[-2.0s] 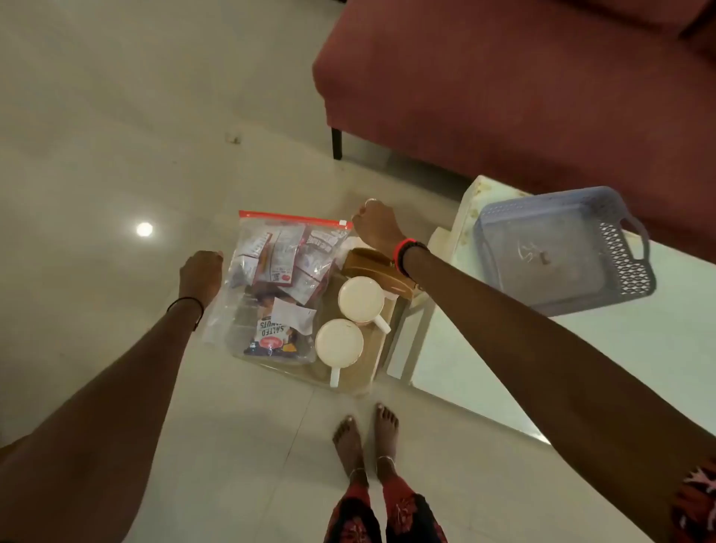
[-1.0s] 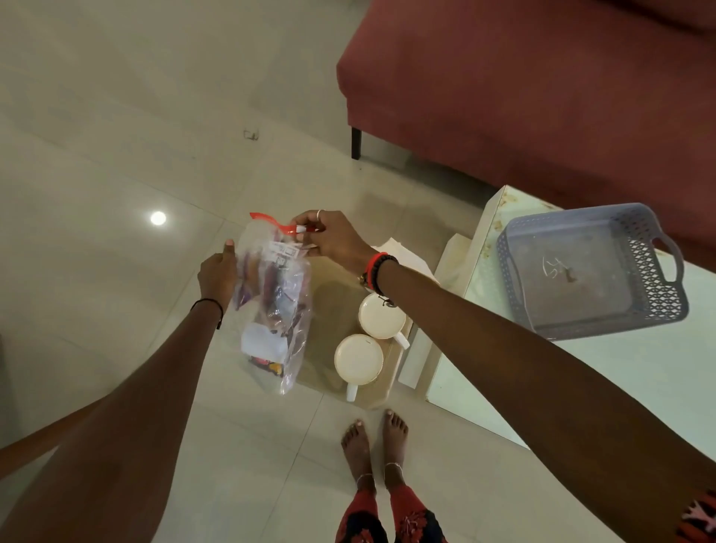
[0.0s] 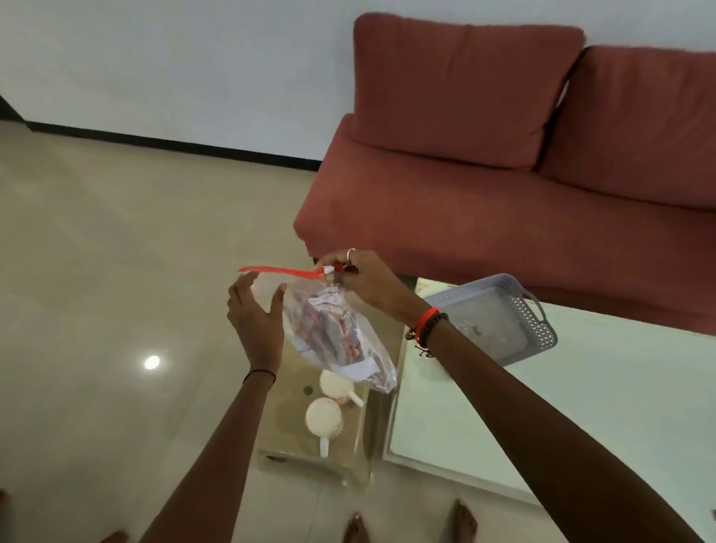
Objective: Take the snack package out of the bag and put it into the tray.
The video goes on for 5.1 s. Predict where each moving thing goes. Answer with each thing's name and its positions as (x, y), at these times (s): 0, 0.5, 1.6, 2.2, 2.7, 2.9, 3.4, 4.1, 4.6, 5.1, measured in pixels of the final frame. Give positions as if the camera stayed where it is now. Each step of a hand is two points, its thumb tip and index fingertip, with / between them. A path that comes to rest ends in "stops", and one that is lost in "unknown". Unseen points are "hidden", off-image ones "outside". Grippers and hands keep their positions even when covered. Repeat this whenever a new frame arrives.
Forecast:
clear zip bag with red seal: (330, 325) (520, 349) (652, 341) (673, 324) (680, 321) (671, 327) (645, 339) (573, 350) (530, 324) (524, 326)
left hand: (281, 285)/(258, 274) (482, 304)/(487, 304) (659, 298)/(643, 295) (645, 302)/(633, 299) (606, 347)/(593, 343) (611, 336)/(599, 322) (641, 318)/(630, 317) (561, 319)/(560, 325) (515, 302)/(533, 297) (512, 295)/(519, 305)
right hand: (331, 276)/(319, 270) (539, 308)/(528, 301) (666, 296)/(651, 291) outside/(709, 259) outside outside/(708, 260) (682, 282)/(675, 280) (593, 300)/(588, 290) (529, 305)/(517, 316) (529, 297)/(532, 313)

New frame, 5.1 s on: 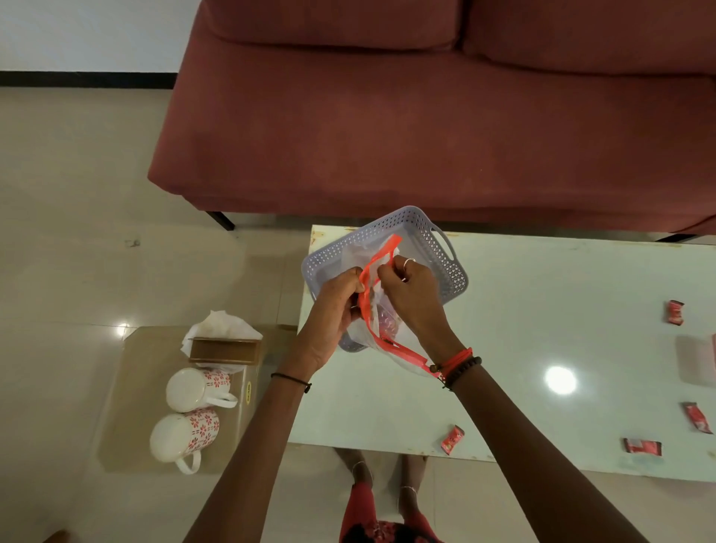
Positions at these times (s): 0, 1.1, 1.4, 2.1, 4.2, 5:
clear zip bag with red seal: (380, 308) (377, 294) (375, 288) (365, 257) (419, 316) (389, 301)
red and white snack packet: hidden hidden (365, 263) (459, 182) (447, 268) (447, 268)
left hand: (354, 270)/(369, 281) (347, 261)/(344, 264) (344, 257)/(342, 260) (332, 233)/(333, 238) (382, 274)/(383, 280) (356, 263)/(362, 271)
right hand: (386, 265)/(388, 289) (370, 289)/(365, 286) (357, 278)/(357, 273) (489, 176)/(482, 169) (380, 290)/(377, 288) (434, 265)/(406, 240)

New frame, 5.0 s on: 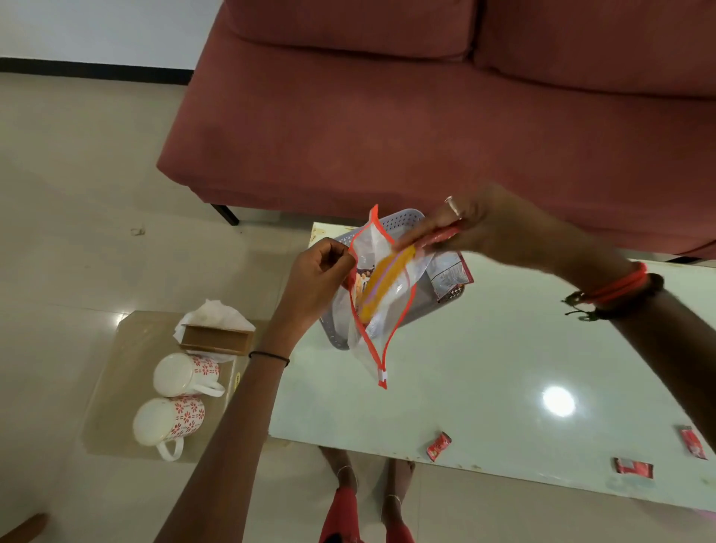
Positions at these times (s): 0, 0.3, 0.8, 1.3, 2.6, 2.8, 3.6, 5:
clear zip bag with red seal: (378, 293) (363, 276) (351, 243) (340, 239) (347, 264) (352, 274) (381, 302) (342, 265)
red and white snack packet: (392, 278) (445, 156) (431, 224) (419, 228) stops
red and white snack packet: hidden (355, 289) (345, 250) (331, 244) (336, 268) (338, 289) hidden (430, 263)
black and white salted peanut packet: hidden (348, 267) (341, 231) (328, 225) (332, 248) hidden hidden (337, 269)
left hand: (348, 253)/(352, 261) (333, 241)/(338, 250) (326, 213)/(329, 220) (315, 210)/(319, 216) (322, 235)/(326, 242) (326, 243)/(328, 252) (348, 255)/(350, 262) (317, 228)/(321, 237)
right hand: (419, 251)/(393, 226) (485, 139)/(485, 151) (449, 222)/(445, 221) (440, 224)/(441, 226) (347, 244)/(338, 246) (335, 272)/(334, 277) (367, 292)/(364, 294) (431, 237)/(442, 238)

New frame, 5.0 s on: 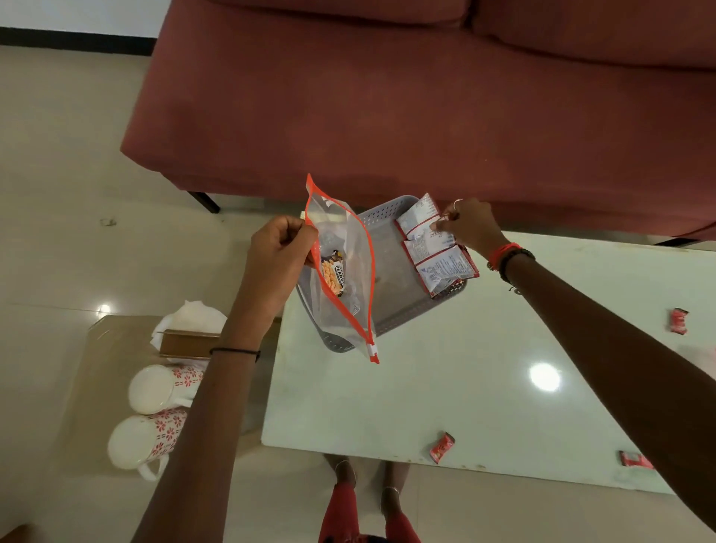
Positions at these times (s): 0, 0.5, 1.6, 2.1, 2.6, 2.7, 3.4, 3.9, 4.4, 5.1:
clear zip bag with red seal: (339, 269) (340, 263) (344, 265) (371, 296) (393, 320) (393, 323) (347, 277) (333, 252) (325, 241) (337, 234)
red and white snack packet: (434, 257) (425, 271) stops
black and white salted peanut packet: (333, 273) (334, 264) (338, 266) (358, 290) (362, 275) (364, 271) (371, 245) (412, 167) (402, 225) (406, 221)
left hand: (308, 226)/(314, 237) (312, 222)/(318, 235) (320, 231)/(324, 241) (348, 253)/(349, 263) (371, 272)/(374, 283) (369, 272)/(371, 284) (316, 235)/(320, 244) (306, 214)/(308, 224) (300, 211)/(305, 217) (316, 211)/(319, 221)
right hand: (434, 227)/(446, 229) (421, 242)/(428, 240) (418, 212)/(428, 202) (360, 272)/(354, 268) (365, 305)/(365, 296) (369, 304)/(366, 301) (391, 258)/(393, 176) (431, 175)/(434, 164) (415, 222)/(419, 217) (387, 269)/(387, 193)

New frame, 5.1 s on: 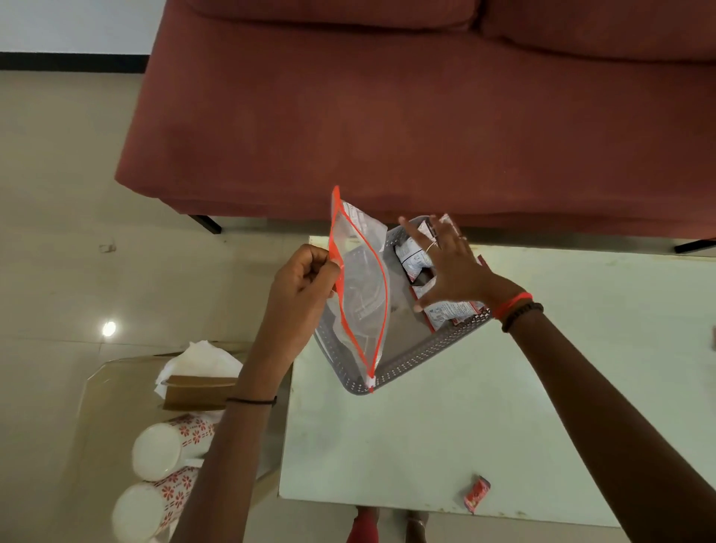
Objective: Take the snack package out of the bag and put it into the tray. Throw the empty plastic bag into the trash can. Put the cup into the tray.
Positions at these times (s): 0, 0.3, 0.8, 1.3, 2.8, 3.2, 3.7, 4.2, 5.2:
clear zip bag with red seal: (359, 286) (389, 330) (435, 320) (518, 442) outside outside outside outside outside
left hand: (334, 261)/(338, 271) (386, 315)/(393, 320) (356, 332)/(350, 328) outside/(468, 455) outside outside outside outside outside
right hand: (410, 309)/(406, 224) (378, 313)/(378, 257) (461, 323)/(469, 317) (553, 478)/(544, 460) outside outside outside outside outside/(664, 526)

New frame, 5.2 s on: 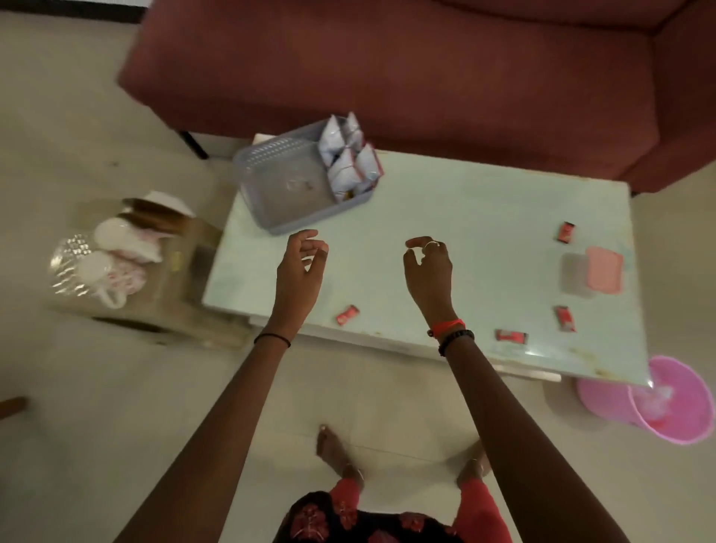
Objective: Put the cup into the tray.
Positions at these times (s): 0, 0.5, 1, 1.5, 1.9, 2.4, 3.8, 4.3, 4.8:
white mug with red flowers: (110, 274) (110, 274) (110, 274) (115, 264) (113, 263) (104, 242) (314, 151) stops
white mug with red flowers: (125, 238) (125, 238) (125, 238) (121, 236) (124, 238) (143, 218) (316, 185) (323, 174) (322, 176)
left hand: (322, 248)/(318, 235) (129, 272)/(123, 264) (117, 266)/(81, 252) (132, 273)/(101, 251) (127, 269)/(104, 254) (113, 255)/(96, 225) (312, 167)/(315, 137) (304, 165)/(318, 135) (301, 163)/(318, 134)
right hand: (414, 254)/(408, 247) (208, 231)/(206, 227) (138, 238)/(151, 222) (125, 239)/(102, 219) (124, 244)/(105, 220) (128, 231)/(142, 198) (299, 182)/(329, 171) (300, 167)/(337, 164) (300, 174)/(337, 165)

